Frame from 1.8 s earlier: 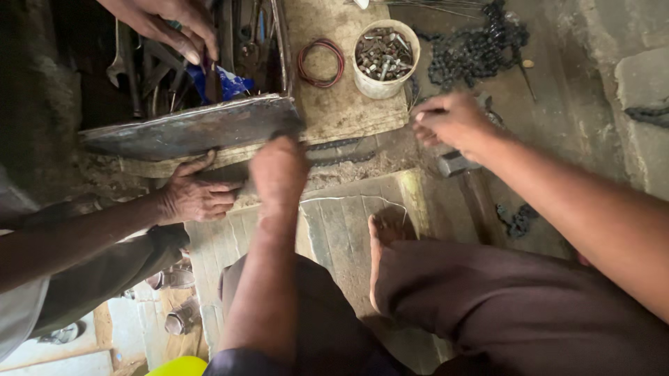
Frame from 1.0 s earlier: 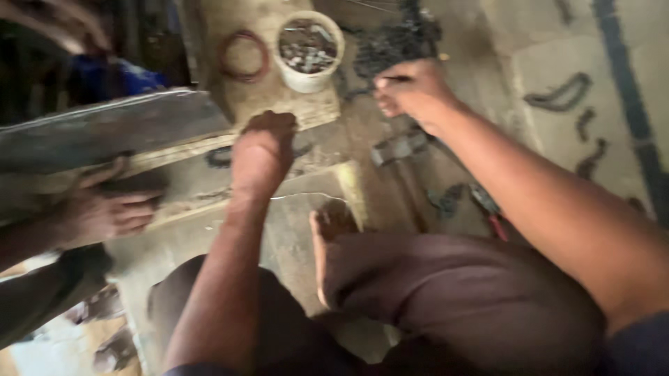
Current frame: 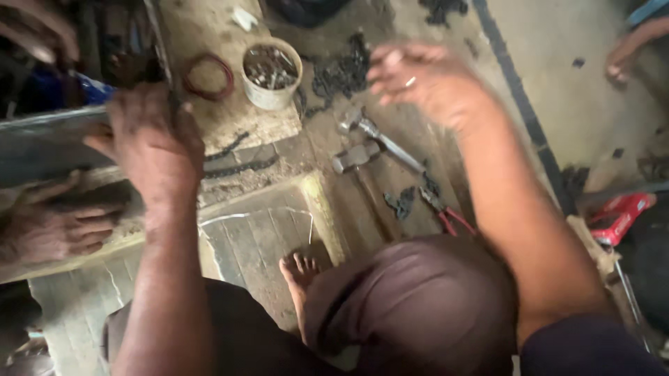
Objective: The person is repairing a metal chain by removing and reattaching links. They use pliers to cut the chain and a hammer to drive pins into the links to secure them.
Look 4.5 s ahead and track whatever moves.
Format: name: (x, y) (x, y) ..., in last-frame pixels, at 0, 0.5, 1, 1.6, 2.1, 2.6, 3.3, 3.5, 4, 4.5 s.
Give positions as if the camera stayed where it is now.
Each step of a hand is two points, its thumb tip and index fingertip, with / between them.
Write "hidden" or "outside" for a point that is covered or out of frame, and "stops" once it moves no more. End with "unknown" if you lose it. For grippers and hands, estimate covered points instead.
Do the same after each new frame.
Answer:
long dark roller chain: (225, 164) (225, 164) (225, 164) (225, 164) (225, 164) (172, 176) (190, 169) stops
short dark roller chain piece: (431, 184) (431, 184) (431, 184) (435, 175) (437, 176) (322, 160) (308, 145) (303, 154) (289, 144) (281, 144)
red-handled pliers: (443, 212) (457, 206) (460, 237) hidden hidden hidden hidden hidden hidden hidden
left hand: (180, 113)/(164, 92) (190, 119)/(153, 84) (176, 123)/(132, 90) (185, 120)/(145, 87) (186, 122)/(145, 87) (225, 160)/(228, 148) (252, 167)/(251, 159) (254, 168)/(253, 160) (260, 158)/(263, 149) (260, 157)/(264, 146)
right hand: (390, 64)/(380, 60) (451, 217)/(460, 211) (453, 249)/(465, 244) (426, 179)/(431, 172) (450, 168)/(434, 161) (303, 123)/(289, 121) (276, 122)/(272, 129) (280, 150)/(276, 147) (280, 154)/(279, 153) (270, 152)/(272, 147)

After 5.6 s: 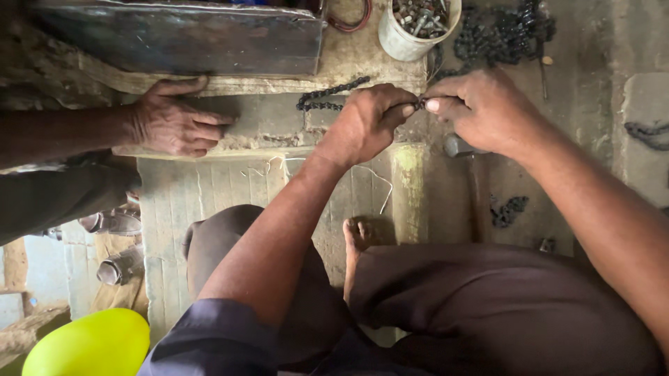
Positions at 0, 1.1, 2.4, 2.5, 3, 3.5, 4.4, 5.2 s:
long dark roller chain: (319, 100) (316, 98) (376, 113) (382, 114) (320, 99) (315, 101) (301, 103) (303, 102)
short dark roller chain piece: (431, 100) (438, 90) hidden hidden hidden (396, 116) (379, 119) (382, 119)
red-handled pliers: hidden hidden hidden (568, 304) (529, 276) (548, 153) (420, 115) (418, 126)
left hand: (411, 108)/(416, 100) (396, 110)/(400, 111) (388, 76)/(388, 77) (397, 76)/(396, 79) (390, 94)/(387, 91) (398, 91)/(406, 89) (381, 82)/(383, 73) (381, 87)/(385, 81)
right hand: (430, 107)/(425, 97) (429, 101)/(429, 91) (587, 180)/(561, 163) (521, 234)/(530, 227) (524, 291)/(539, 288) (534, 184)/(510, 151) (416, 136)/(417, 141) (410, 156)/(420, 161)

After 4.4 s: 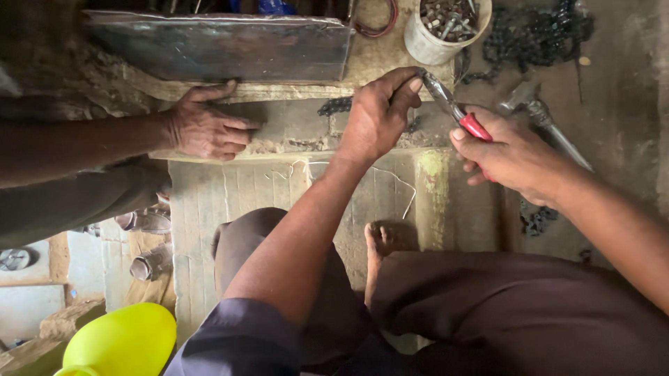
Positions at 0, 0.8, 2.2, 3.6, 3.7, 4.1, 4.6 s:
long dark roller chain: (334, 106) (338, 104) (347, 101) (353, 103) (355, 104) (353, 103) (364, 93)
short dark roller chain piece: (414, 120) (417, 121) hidden (460, 118) (462, 118) (441, 108) (456, 98)
red-handled pliers: (460, 115) (458, 126) (520, 103) (486, 113) (492, 110) (487, 140) (471, 151)
left hand: (417, 84)/(418, 74) (418, 88)/(421, 82) (416, 123)/(416, 117) (446, 125)/(444, 120) (450, 128)/(449, 120) (429, 108)/(428, 99) (431, 123)/(436, 107)
right hand: (453, 137)/(453, 142) (445, 158)/(456, 163) (478, 98)/(476, 100) (459, 130)/(464, 129) (460, 129)/(461, 123) (462, 150)/(459, 126) (454, 159)/(436, 161)

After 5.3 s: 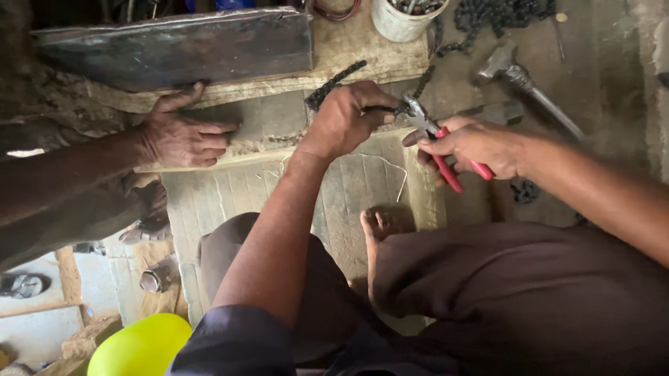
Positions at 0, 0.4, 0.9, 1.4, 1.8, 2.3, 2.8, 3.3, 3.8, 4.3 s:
long dark roller chain: (324, 90) (319, 94) (305, 101) (304, 96) (304, 97) (303, 101) (293, 106) stops
short dark roller chain piece: (423, 82) (426, 69) (418, 66) (392, 68) (391, 97) (368, 91) (373, 93) (351, 86) (364, 70) (364, 76)
red-handled pliers: (435, 134) (436, 125) (427, 124) (420, 121) (427, 131) (420, 131) (413, 139) (408, 134) stops
left hand: (389, 119)/(399, 103) (387, 117)/(398, 103) (386, 112)/(391, 109) (385, 115)/(388, 111) (381, 114)/(382, 107) (378, 116)/(373, 113) (374, 112)/(373, 103) (380, 116)/(380, 112) (375, 115)/(381, 106) (379, 116)/(379, 112)
right hand: (423, 144)/(407, 147) (416, 142)/(431, 157) (416, 138)/(434, 152) (416, 138)/(433, 137) (411, 153)/(417, 146) (413, 144)/(428, 138) (406, 150)/(409, 150) (403, 156)/(427, 163) (409, 146)/(408, 155) (403, 150)/(421, 160)

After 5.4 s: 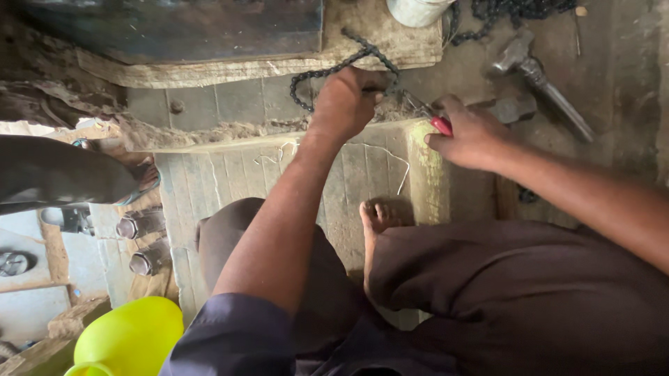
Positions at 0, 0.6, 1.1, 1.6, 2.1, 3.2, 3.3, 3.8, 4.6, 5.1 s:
short dark roller chain piece: (376, 53) (381, 47) (376, 46) (381, 38) (400, 32) (396, 40) (396, 35) (388, 50) (387, 45) (384, 58)
red-handled pliers: (433, 118) (502, 69) (494, 64) (494, 64) (475, 77) (445, 94) (463, 73) (436, 100) (475, 71) (438, 99)
wooden-handled block hammer: (504, 120) (504, 120) (468, 130) (413, 95) (401, 86) stops
left hand: (380, 92)/(386, 81) (380, 90)/(384, 79) (381, 88)/(387, 75) (389, 88)/(393, 73) (397, 91)/(398, 76) (405, 91)/(402, 75) (405, 90)/(403, 76) (404, 93)/(402, 79) (401, 96)/(397, 88) (406, 89)/(403, 77)
right hand: (427, 139)/(443, 111) (512, 87)/(552, 76) (479, 154)/(500, 154) (434, 108)/(451, 100) (480, 91)/(482, 74) (445, 106)/(462, 99) (448, 95)/(460, 92) (444, 119)/(461, 109) (446, 105)/(460, 105) (443, 113)/(464, 107)

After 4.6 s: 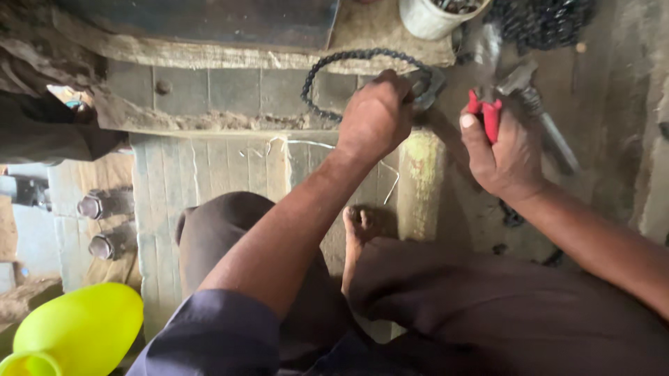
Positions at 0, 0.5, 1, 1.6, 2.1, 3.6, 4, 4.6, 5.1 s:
short dark roller chain piece: (399, 56) (395, 69) (386, 62) (381, 61) (390, 53) (383, 56) (392, 52) (401, 51) (441, 103)
red-handled pliers: (486, 96) (443, 118) (441, 123) (436, 123) (497, 84) (458, 104) (488, 91) (537, 130) (537, 130)
right hand: (453, 126)/(465, 127) (447, 133)/(467, 129) (442, 137)/(458, 136) (441, 139)/(460, 142) (447, 115)/(451, 126) (449, 121)/(465, 131) (469, 111)/(488, 124) (447, 124)/(424, 101) (440, 115)/(458, 103)

